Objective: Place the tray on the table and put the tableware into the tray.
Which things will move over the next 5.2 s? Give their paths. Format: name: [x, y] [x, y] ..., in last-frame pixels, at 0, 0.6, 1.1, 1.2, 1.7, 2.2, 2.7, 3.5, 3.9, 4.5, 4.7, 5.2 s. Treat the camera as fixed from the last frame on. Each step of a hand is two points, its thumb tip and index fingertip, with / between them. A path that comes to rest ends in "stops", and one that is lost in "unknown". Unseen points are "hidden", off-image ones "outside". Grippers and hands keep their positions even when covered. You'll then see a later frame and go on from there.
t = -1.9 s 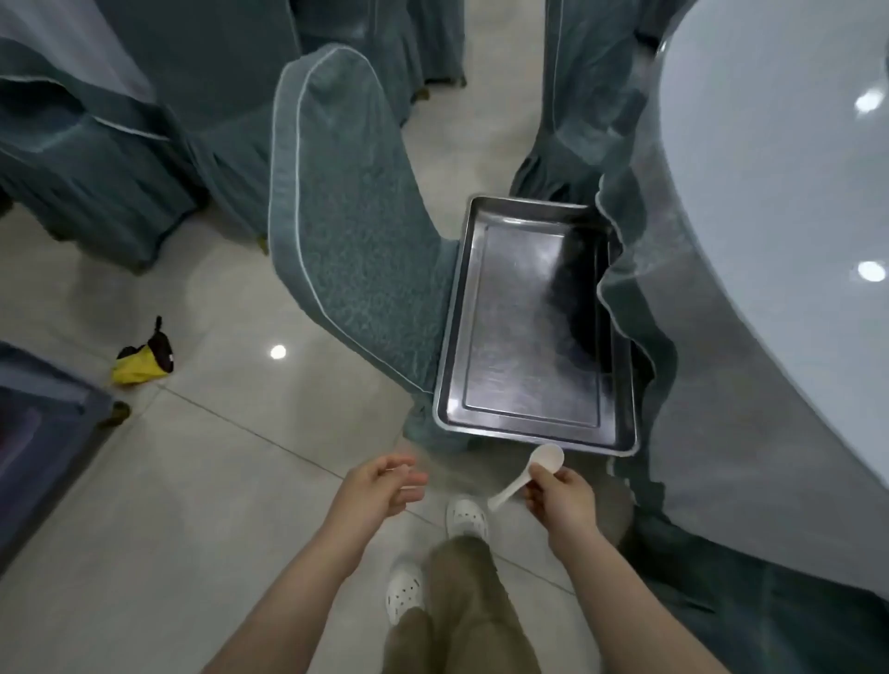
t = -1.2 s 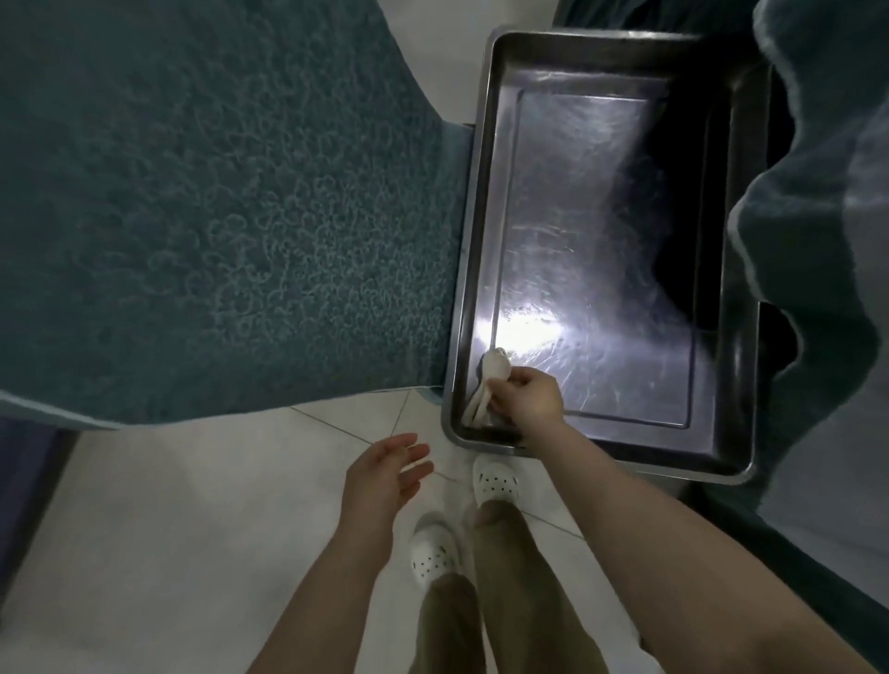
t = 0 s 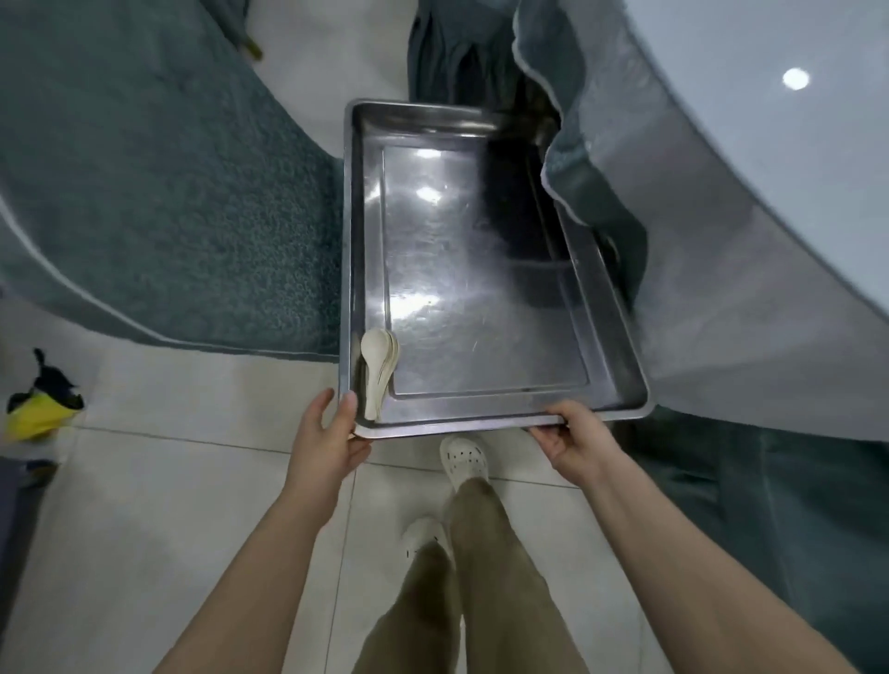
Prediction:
steel tray: [479, 271] [413, 143] outside outside outside outside outside outside outside outside outside outside
left hand: [354, 396]/[342, 393] [178, 532]/[170, 439] [354, 414]/[309, 298] [458, 348]/[440, 240] [651, 234]/[619, 169] [618, 85]/[622, 60] [614, 12]/outside outside outside/[878, 82] outside outside outside
right hand: [540, 412]/[538, 409] [587, 436]/[580, 441] [849, 305]/[817, 309] outside/[856, 284] outside outside outside outside outside outside outside outside

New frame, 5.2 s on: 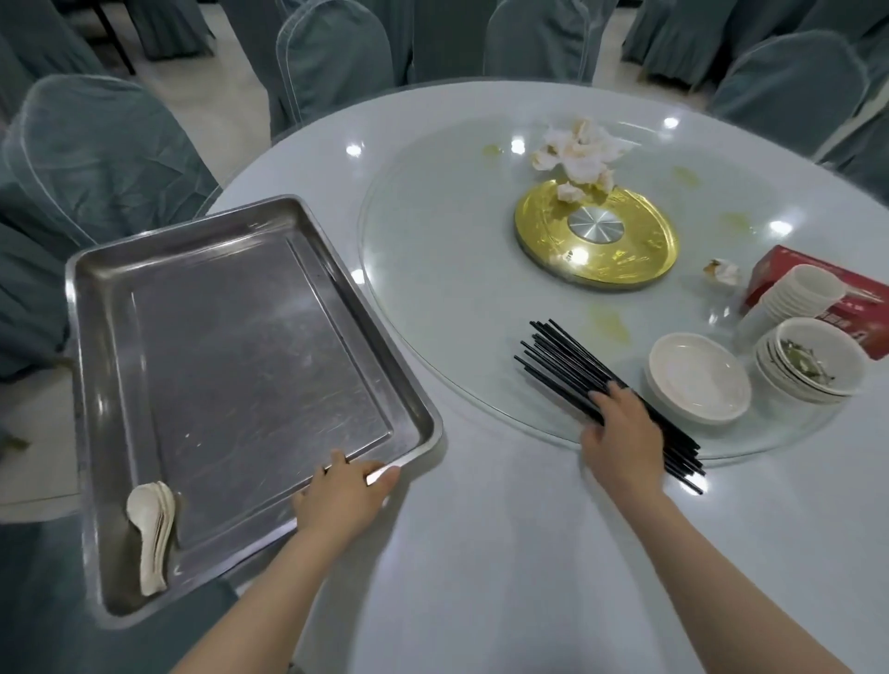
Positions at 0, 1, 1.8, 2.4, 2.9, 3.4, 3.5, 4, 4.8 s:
steel tray: [239, 389] [244, 394] [240, 396] [216, 384] stops
bundle of black chopsticks: [611, 400] [566, 403] [507, 407] [364, 379] [351, 369] [360, 360] stops
small white plates: [699, 378] [699, 378] [699, 378] [699, 378] [699, 378] [699, 378] [699, 378] [695, 374] [415, 374]
left hand: [393, 465]/[385, 465] [395, 474]/[384, 471] [387, 488]/[373, 444] [234, 478]/[238, 453] [224, 455]/[236, 438] [320, 417]/[335, 406] [337, 416]/[351, 406] [354, 435]/[369, 423] [286, 407]/[300, 394]
right hand: [594, 428]/[596, 396] [555, 420]/[583, 397] [528, 439]/[528, 432] [372, 393]/[374, 392] [354, 386]/[371, 356] [565, 407]/[587, 411] [620, 414]/[629, 428] [647, 421]/[642, 416] [477, 416]/[474, 416]

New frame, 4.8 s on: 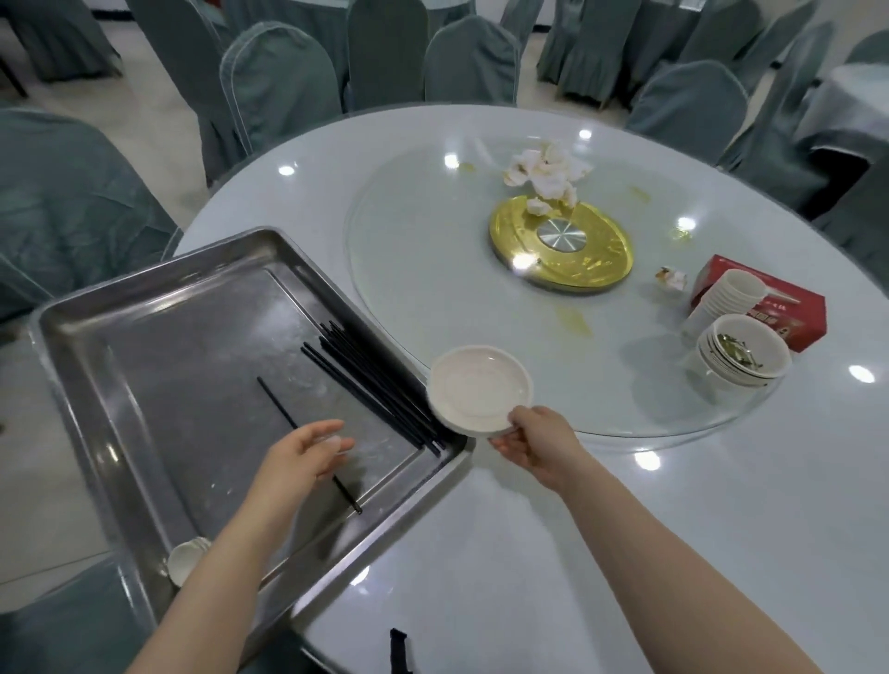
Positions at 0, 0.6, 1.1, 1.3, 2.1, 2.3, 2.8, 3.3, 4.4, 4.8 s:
small white plates: [479, 389] [292, 369] [287, 318] stops
stack of white bowls with leftovers: [743, 350] [743, 350] [743, 350] [743, 350] [743, 350] [744, 354] [631, 376] [405, 414] hidden hidden
left hand: [334, 437]/[344, 422] [275, 388]/[275, 385] [288, 336]/[297, 351] [312, 338]/[325, 341] [524, 335]/[534, 333] [543, 339]/[549, 339] [518, 374]/[524, 369] [375, 419]/[377, 411] [653, 148]/[656, 109] [757, 133]/[769, 104]
right hand: [508, 422]/[505, 422] [426, 397]/[427, 381] [490, 393]/[482, 382] [556, 407]/[554, 390] [770, 365]/[751, 388] [754, 361]/[736, 376] [646, 403]/[640, 407] [437, 440]/[427, 431] [754, 217]/[757, 204] [765, 274]/[799, 261]

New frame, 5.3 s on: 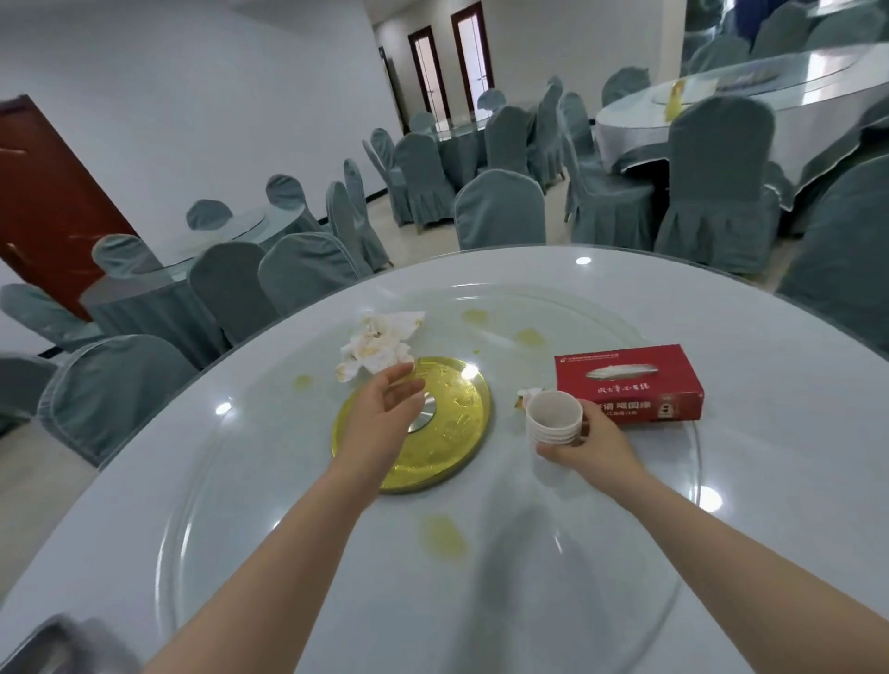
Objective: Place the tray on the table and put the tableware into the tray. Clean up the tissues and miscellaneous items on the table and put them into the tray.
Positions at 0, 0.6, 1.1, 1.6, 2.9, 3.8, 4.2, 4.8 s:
stack of white cups: [554, 422] [372, 498] outside outside outside stops
large wad of stained tissues: [378, 343] [378, 343] [378, 343] [378, 343] [378, 343] [378, 343] [427, 515] [451, 422]
stained white tissue: hidden hidden hidden hidden hidden [264, 557] [324, 558] [337, 463]
left hand: [417, 397]/[413, 365] [376, 579]/[338, 492] outside outside outside [283, 586]/[236, 554] [365, 577]/[365, 539] [329, 487]/[345, 455]
right hand: [535, 449]/[554, 405] [340, 537]/[359, 456] outside/[291, 655] outside [527, 619]/[546, 586] [393, 549]/[399, 487] [403, 554]/[395, 520] [432, 430]/[426, 413]

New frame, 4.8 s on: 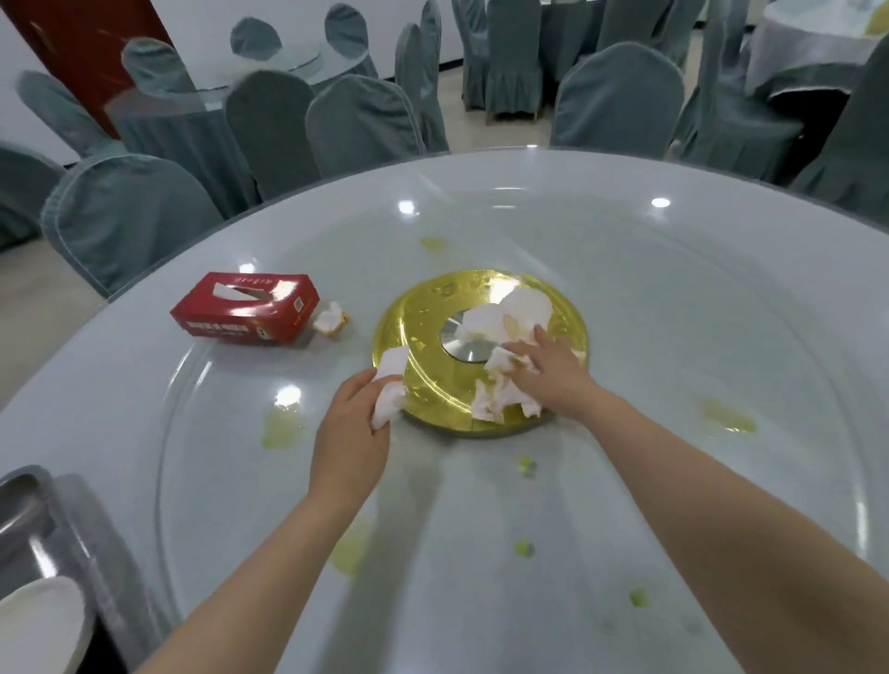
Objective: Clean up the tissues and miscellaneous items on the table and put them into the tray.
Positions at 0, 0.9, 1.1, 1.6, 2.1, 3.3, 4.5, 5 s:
large wad of stained tissues: [508, 354] [543, 379] [552, 400] [551, 387] [513, 397] outside outside outside
stained white tissue: [390, 385] [345, 394] [347, 410] [355, 417] [379, 414] outside outside outside
small crumpled tissue: [329, 320] [371, 396] [376, 418] [383, 433] [387, 455] hidden outside outside
left hand: [375, 413]/[402, 377] [350, 407]/[352, 370] [377, 424]/[356, 395] [369, 446]/[362, 413] [376, 452]/[382, 429] outside outside outside
right hand: [510, 369]/[503, 344] [541, 342]/[539, 350] [526, 405]/[526, 376] [562, 426]/[562, 375] [553, 422]/[542, 390] outside outside outside

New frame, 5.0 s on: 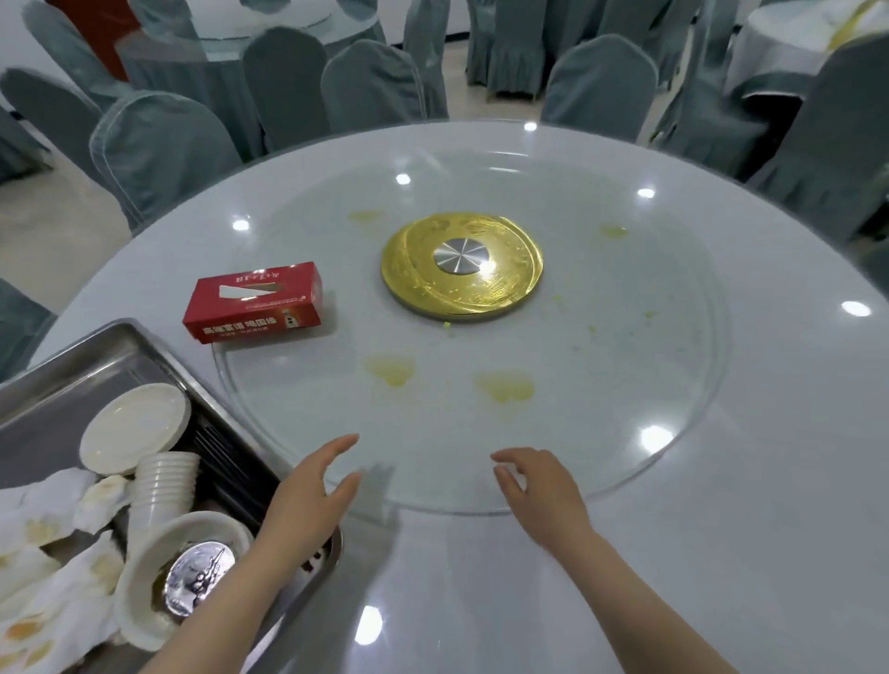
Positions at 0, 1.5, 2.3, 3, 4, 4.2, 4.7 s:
green food scrap: [447, 325] [447, 325] [405, 324] [418, 386] [296, 491] [320, 485] hidden
bits of green food scraps: [604, 327] [604, 327] [604, 327] [604, 327] [604, 327] [604, 327] [517, 437]
left hand: [354, 472]/[356, 431] [338, 378]/[329, 351] [395, 325]/[402, 322] [409, 387]/[415, 385] [315, 454]/[321, 443] [343, 451]/[350, 448] [526, 459]/[493, 458]
right hand: [499, 466]/[493, 455] [484, 341]/[510, 310] [530, 384]/[515, 354] [522, 438]/[508, 423] [567, 421]/[572, 410] [588, 432]/[588, 418] [512, 427]/[543, 415]

